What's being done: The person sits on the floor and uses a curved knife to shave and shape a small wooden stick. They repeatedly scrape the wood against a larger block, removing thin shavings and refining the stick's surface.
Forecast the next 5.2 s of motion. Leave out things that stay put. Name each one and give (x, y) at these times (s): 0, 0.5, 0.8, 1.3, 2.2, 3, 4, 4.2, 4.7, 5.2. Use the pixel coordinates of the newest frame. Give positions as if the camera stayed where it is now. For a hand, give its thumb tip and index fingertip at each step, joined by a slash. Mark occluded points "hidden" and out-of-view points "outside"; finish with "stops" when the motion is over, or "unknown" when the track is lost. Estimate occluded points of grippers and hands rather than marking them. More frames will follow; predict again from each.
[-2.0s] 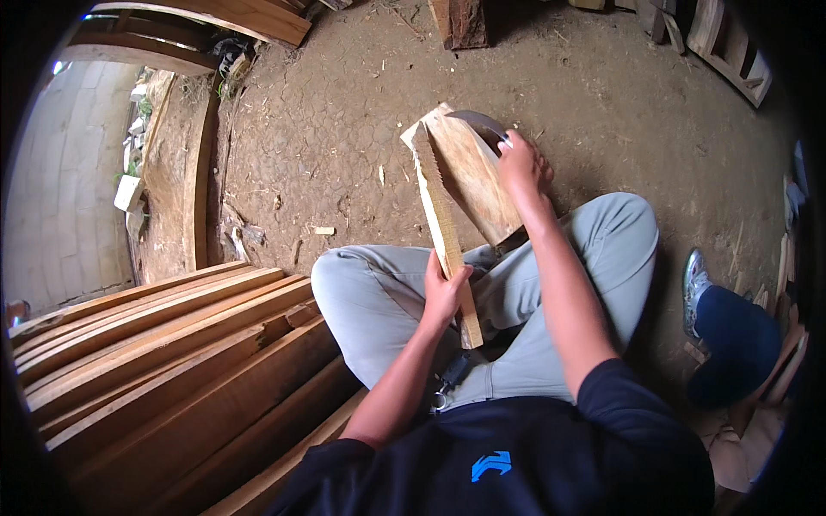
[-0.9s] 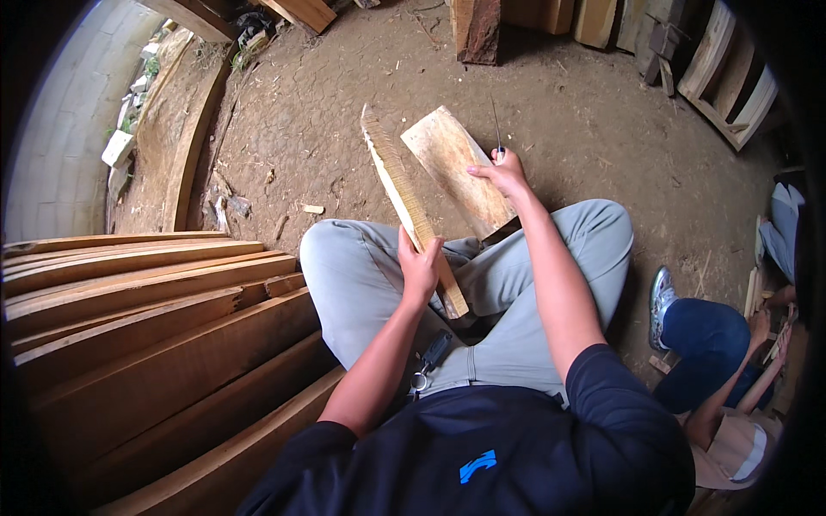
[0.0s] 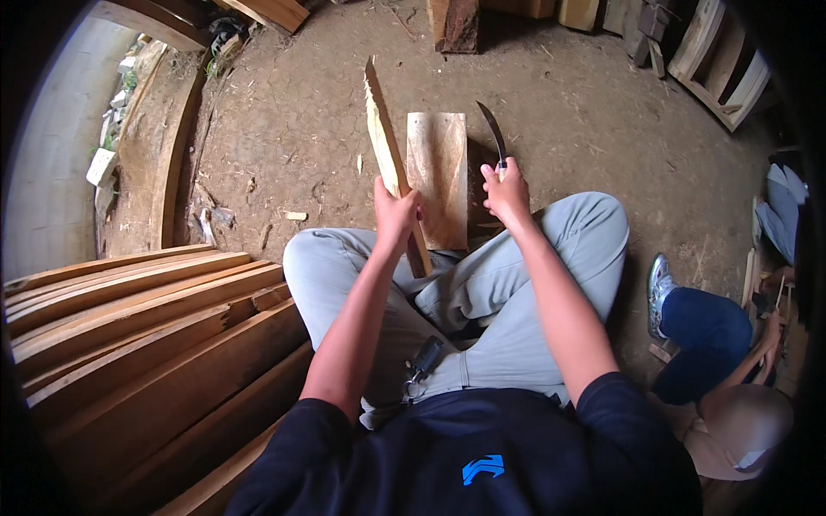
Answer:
long tapered wooden slat: (394, 170) (402, 179) (403, 180) (408, 178) (409, 180) (411, 178) (412, 174) (408, 182) (406, 184) (414, 184)
curved knife: (499, 144) (497, 161) (495, 161) (499, 154) (494, 154) (494, 148) (492, 137) (499, 147) stops
wide wooden block: (438, 179) (444, 177) (448, 177) (451, 174) (452, 174) (453, 172) (452, 170) (449, 179) stops
left hand: (423, 190)/(406, 183) (440, 191)/(411, 184) (440, 191)/(414, 183) (443, 190)/(418, 180) (445, 191)/(419, 181) (444, 189)/(420, 181) (451, 187)/(426, 178) (444, 194)/(422, 185) (443, 195)/(425, 187) (452, 193)/(435, 186)
right hand: (487, 167)/(500, 172) (502, 173)/(511, 186) (498, 177)/(510, 188) (502, 171)/(516, 182) (499, 165)/(513, 175) (496, 165)/(510, 175) (493, 153)/(508, 160) (503, 161)/(516, 168) (498, 164)/(510, 178) (497, 155)/(511, 170)

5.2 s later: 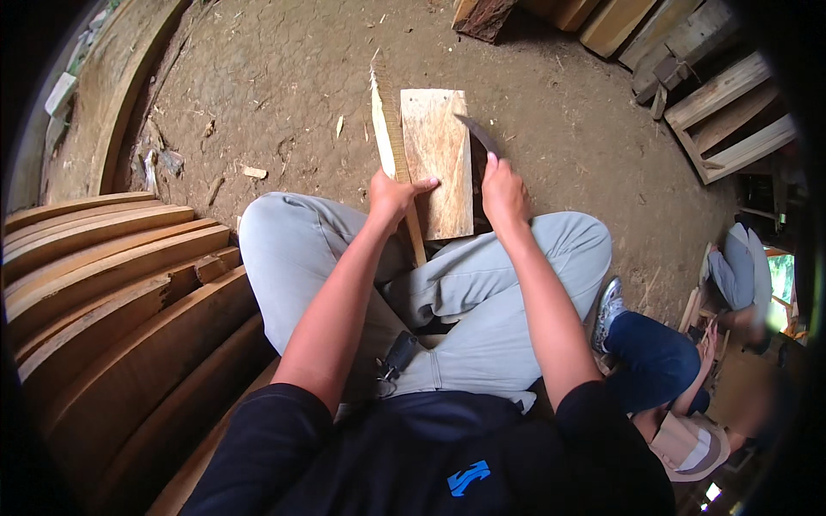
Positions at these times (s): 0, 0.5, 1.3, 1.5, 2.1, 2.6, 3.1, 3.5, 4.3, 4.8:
long tapered wooden slat: (394, 161) (393, 162) (392, 164) (389, 164) (395, 164) (385, 143) (398, 170) (392, 159) (383, 124) (87, 162)
curved knife: (487, 143) (483, 138) (484, 132) (477, 130) (490, 138) (478, 168) (501, 169) (508, 195) (673, 223) (634, 200)
wide wooden block: (438, 163) (437, 161) (435, 167) (434, 166) (438, 166) (436, 165) (441, 160) (453, 174) (444, 176) (444, 176)
left hand: (435, 179)/(415, 167) (439, 180)/(420, 167) (434, 189)/(416, 177) (434, 189)/(416, 178) (435, 188)/(417, 177) (413, 150)/(407, 154) (414, 173)/(406, 182) (406, 162)/(402, 160) (426, 141)/(396, 125) unknown
right hand: (491, 151)/(498, 169) (490, 147)/(498, 165) (488, 145)/(498, 162) (484, 144)/(489, 162) (498, 147)/(500, 166) (453, 194)/(475, 198) (463, 189)/(472, 193) (469, 219)/(484, 212) (649, 212)/(655, 231) (637, 166)/(646, 179)

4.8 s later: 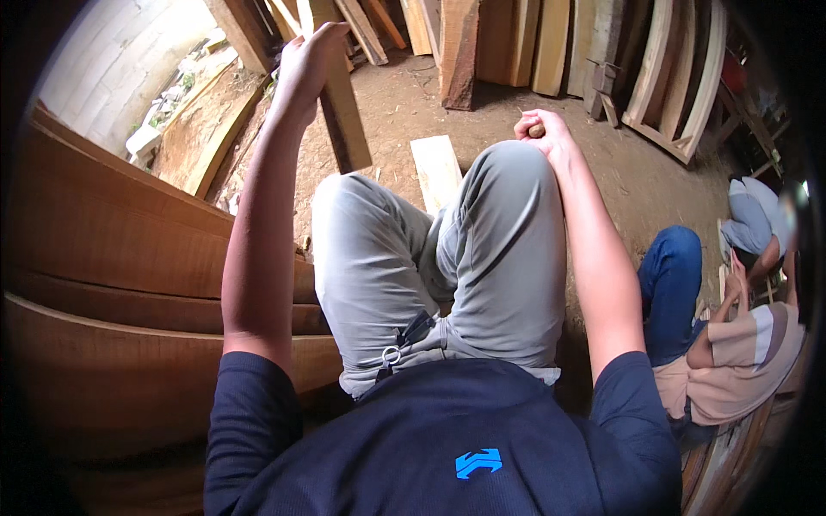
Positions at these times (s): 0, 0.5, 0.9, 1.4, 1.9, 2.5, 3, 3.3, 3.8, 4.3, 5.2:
long tapered wooden slat: (329, 64) (312, 56) (271, 28) (250, 28) (250, 34) (243, 68) (383, 101) (397, 112) (417, 138) (418, 175) (402, 144)
curved knife: (536, 129) (539, 135) (549, 146) (528, 139) (596, 78) (574, 42) (518, 82) (496, 123) (483, 130) (468, 135) (490, 181)
left hand: (338, 25)/(338, 38) (323, 13)/(325, 23) outside outside/(256, 11) (269, 3)/(269, 21) (264, 18)/(261, 26) (388, 98)/(376, 88) (397, 153)/(390, 142) (420, 168)/(412, 171) (428, 203)/(421, 204) (404, 174)/(396, 177)
right hand: (522, 108)/(533, 113) (528, 114)/(540, 120) (547, 122)/(556, 130) (522, 119)/(533, 127) (584, 45)/(589, 49) (550, 23)/(564, 27) (504, 80)/(510, 79) (491, 139)/(494, 140) (474, 143)/(479, 143) (478, 138)/(489, 141) (484, 201)/(494, 194)

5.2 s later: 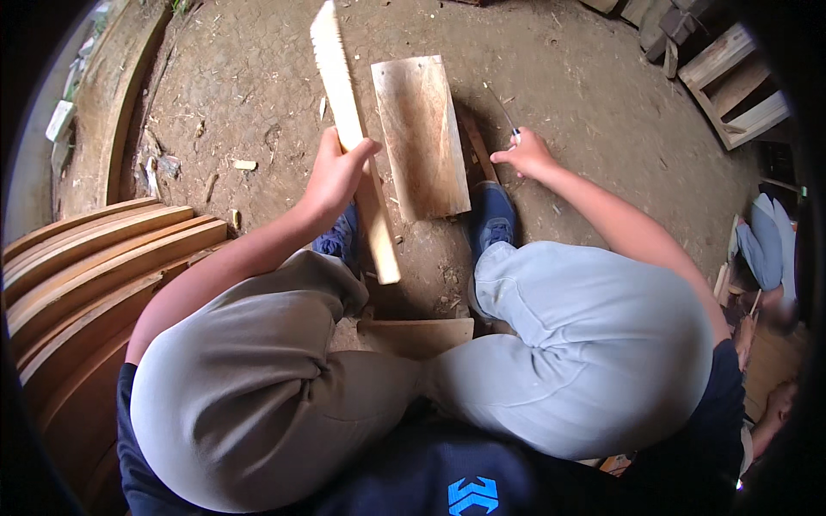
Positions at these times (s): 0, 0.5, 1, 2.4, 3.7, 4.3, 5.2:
long tapered wooden slat: (356, 144) (314, 153) (249, 120) (293, 166) stops
curved knife: (511, 126) (501, 123) (543, 90) (520, 75) (479, 91) (444, 114) (435, 108)
small thin wooden stick: (479, 148) (481, 143) (507, 101) (488, 107) (421, 117) (387, 142) (398, 149)
left hand: (372, 140)/(359, 136) (340, 146)/(330, 152) (269, 114)/(262, 113) (285, 138)/(278, 124) (426, 119)/(425, 143) (393, 156)/(388, 168) (408, 151)/(401, 171)
right hand: (497, 157)/(513, 147) (490, 157)/(504, 142) (507, 106)/(530, 104) (489, 109)/(510, 96) (435, 119)/(456, 114) (463, 123)/(483, 146) (461, 115)/(478, 126)

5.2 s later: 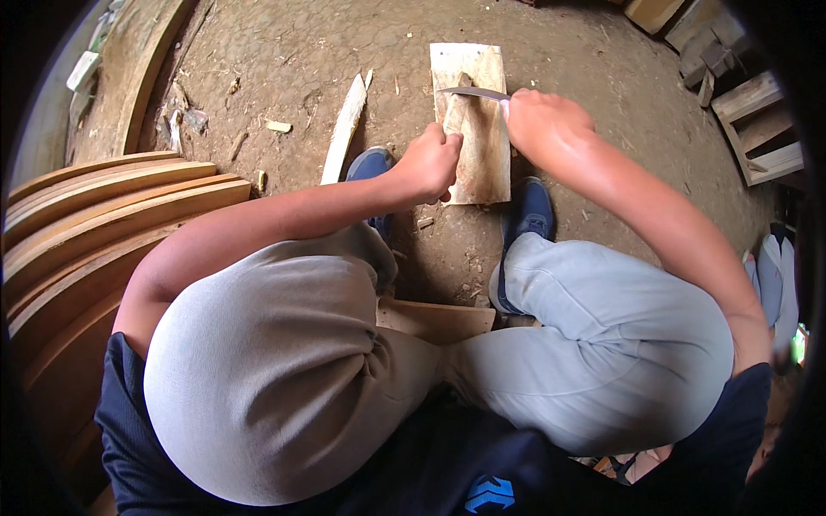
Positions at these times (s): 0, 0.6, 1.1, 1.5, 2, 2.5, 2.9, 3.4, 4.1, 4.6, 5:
curved knife: (492, 95) (483, 90) (499, 112) (499, 99) (491, 103) (498, 100) (512, 110) (506, 104) (503, 99) (499, 102) (506, 104)
small thin wooden stick: (452, 129) (454, 124) (462, 145) (455, 130) (463, 127) (454, 124) (451, 129) (448, 138) stops
left hand: (462, 132)/(450, 151) (460, 134)/(447, 151) (480, 152)/(471, 163) (465, 139)/(462, 150) (474, 130)/(470, 154) (465, 129)/(457, 150) (465, 135)/(449, 152) (458, 143)/(441, 161) (464, 139)/(449, 164) stops
right hand: (517, 107)/(530, 120) (523, 129)/(520, 120) (521, 119)/(535, 134) (520, 101)/(533, 111) (516, 116)/(531, 121) (516, 98)/(546, 121) (539, 110)/(573, 133) (526, 105)/(558, 132) (521, 100)/(551, 121) (519, 107)/(541, 123) (524, 105)/(553, 125)

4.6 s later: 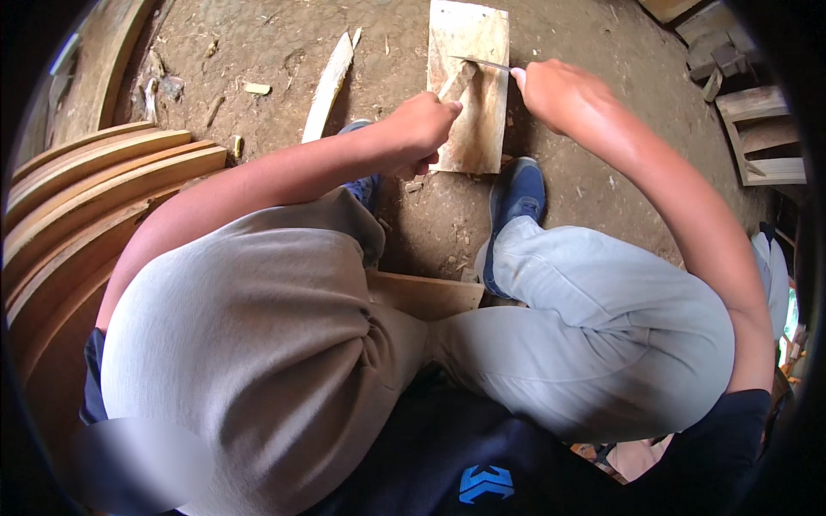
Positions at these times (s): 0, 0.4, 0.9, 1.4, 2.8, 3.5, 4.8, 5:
left hand: (459, 105)/(440, 134) (460, 106)/(443, 129) (460, 104)/(444, 129) (458, 104)/(442, 126) (451, 104)/(439, 121) (442, 99)/(433, 120) (437, 98)/(424, 120) (437, 98)/(425, 121)
right hand: (521, 73)/(542, 92) (526, 71)/(556, 96) (526, 67)/(554, 88) (533, 80)/(545, 94) (537, 101)/(536, 94) (520, 83)/(523, 99) (523, 87)/(537, 107) (516, 87)/(527, 108)

